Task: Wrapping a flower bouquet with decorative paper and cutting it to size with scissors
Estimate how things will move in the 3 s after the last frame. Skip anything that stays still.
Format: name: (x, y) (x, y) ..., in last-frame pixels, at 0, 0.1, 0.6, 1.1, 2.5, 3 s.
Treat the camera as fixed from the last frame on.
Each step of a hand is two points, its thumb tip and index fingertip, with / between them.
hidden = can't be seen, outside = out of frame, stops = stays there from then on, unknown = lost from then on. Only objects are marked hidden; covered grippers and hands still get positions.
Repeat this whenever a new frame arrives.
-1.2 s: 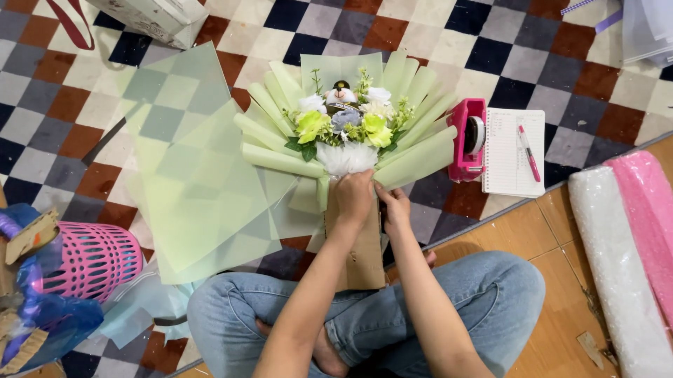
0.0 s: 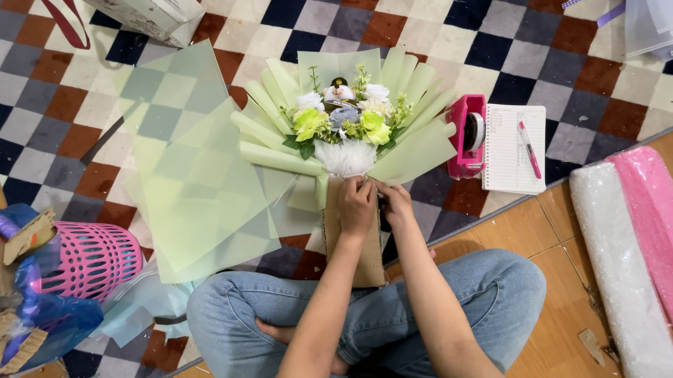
folded light green wrapping paper: (414, 155) (415, 154) (413, 151) (420, 157) (418, 169) (415, 165)
left hand: (373, 182)/(372, 181) (375, 181)/(374, 181) (372, 181)/(375, 180) (372, 179)/(375, 180) (393, 204)/(380, 179) (388, 207)/(383, 181)

